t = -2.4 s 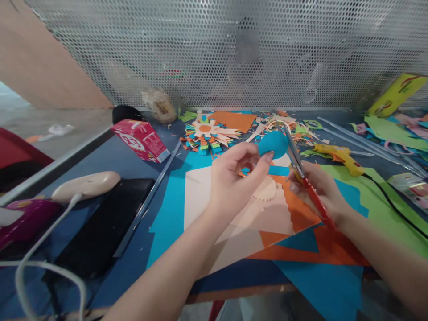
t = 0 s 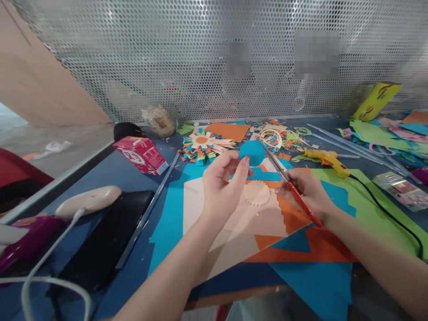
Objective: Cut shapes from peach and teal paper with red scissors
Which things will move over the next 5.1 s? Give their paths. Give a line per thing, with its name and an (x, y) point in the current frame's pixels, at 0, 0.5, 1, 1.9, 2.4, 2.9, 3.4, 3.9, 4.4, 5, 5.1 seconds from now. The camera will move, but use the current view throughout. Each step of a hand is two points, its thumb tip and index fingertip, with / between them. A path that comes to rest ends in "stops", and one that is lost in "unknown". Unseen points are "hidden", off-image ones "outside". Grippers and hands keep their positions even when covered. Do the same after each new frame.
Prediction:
teal paper circle: (252, 152) (244, 147) (256, 157) (256, 157) (251, 154) (253, 155) (250, 155) (250, 157) stops
left hand: (254, 157)/(248, 167) (247, 148)/(240, 154) (258, 157)/(252, 160) (259, 156)/(251, 162) (251, 151)/(242, 154) (251, 153)/(242, 155) (244, 151)/(238, 150) (241, 151)/(241, 149) stops

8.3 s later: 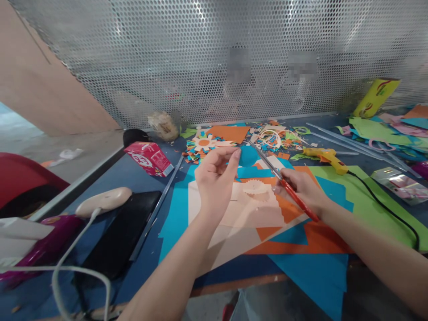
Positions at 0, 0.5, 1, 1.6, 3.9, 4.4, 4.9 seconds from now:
red-handled scissors: (282, 181) (281, 181) (281, 181) (291, 165) (291, 156) (290, 158) (287, 164)
teal paper circle: (247, 156) (249, 157) (247, 158) (270, 179) hidden (272, 175) (271, 178)
peach paper piece with zigzag edge: (260, 212) (260, 212) (260, 212) (260, 212) (283, 225) (266, 209) (266, 209)
left hand: (241, 150)/(237, 153) (242, 152)/(238, 155) (242, 152)/(237, 154) (265, 174)/(264, 176) (277, 218)/(284, 221) (267, 185)/(265, 182) (270, 172)/(260, 168)
right hand: (267, 187)/(283, 189) (267, 188)/(283, 190) (264, 187)/(288, 189) (268, 178)/(281, 172) (275, 167)/(280, 163) (271, 174)/(279, 166) (270, 178)/(279, 167)

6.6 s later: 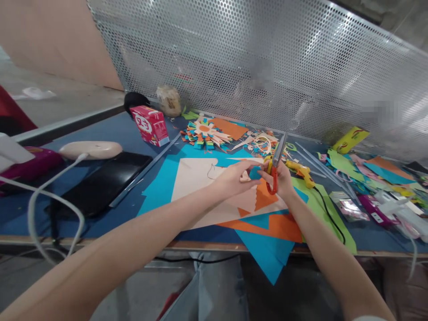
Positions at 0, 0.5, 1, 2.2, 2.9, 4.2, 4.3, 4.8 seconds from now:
teal paper circle: (255, 172) (254, 169) (258, 171) (254, 171) (255, 170) (263, 167) (256, 177) (259, 168)
left hand: (258, 180)/(261, 166) (254, 170)/(254, 168) (259, 174)/(258, 170) (257, 180)/(258, 167) (258, 179)/(252, 183) (253, 172)/(260, 173) (254, 172)/(261, 172) (261, 172)/(256, 171)

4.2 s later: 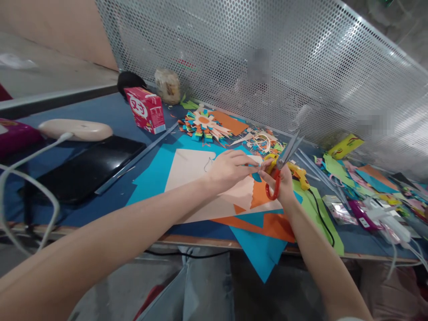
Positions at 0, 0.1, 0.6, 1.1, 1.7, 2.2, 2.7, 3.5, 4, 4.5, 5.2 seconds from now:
red-handled scissors: (278, 166) (278, 166) (283, 164) (282, 164) (283, 165) (283, 164) (277, 166) (269, 168) (264, 178) (268, 175) (267, 180)
teal paper circle: (263, 166) (255, 176) (259, 167) (258, 168) (258, 166) (259, 165) (256, 166) (249, 149) (242, 144) (246, 142) (249, 145)
left hand: (253, 169)/(259, 171) (253, 169)/(260, 170) (261, 171)/(255, 169) (257, 172)/(252, 173) (258, 172)/(252, 173) (258, 168)/(252, 170) (255, 168)/(248, 171) (253, 153)/(244, 156) (249, 146)/(240, 149) (248, 142)/(244, 152) (251, 146)/(245, 153)
right hand: (254, 174)/(266, 168) (254, 175)/(265, 169) (257, 170)/(267, 167) (259, 169)/(270, 166) (259, 170)/(271, 166) (257, 170)/(269, 167) (256, 171)/(267, 168) (250, 173)/(259, 170) (250, 183)/(262, 181) (252, 180)/(265, 180) (251, 186)/(261, 185)

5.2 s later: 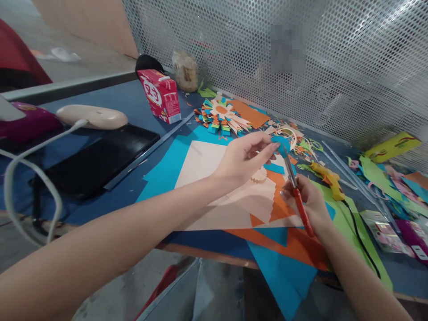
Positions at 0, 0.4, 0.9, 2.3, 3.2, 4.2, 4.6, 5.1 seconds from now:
red-handled scissors: (295, 188) (298, 188) (302, 190) (305, 192) (303, 190) (297, 190) (297, 187) (301, 190)
teal paper circle: (280, 144) (282, 148) (288, 148) (289, 149) (289, 155) (280, 147) (275, 135) (283, 147)
left hand: (283, 145)/(274, 154) (281, 151)/(277, 158) (287, 152)/(283, 153) (283, 155)/(282, 156) (287, 163)/(282, 172) (281, 149)/(282, 155) (278, 137)/(273, 145) (285, 150)/(280, 161)
right hand: (275, 193)/(286, 192) (276, 193)/(287, 191) (278, 196)/(287, 193) (282, 199)/(286, 196) (281, 197)/(287, 196) stops

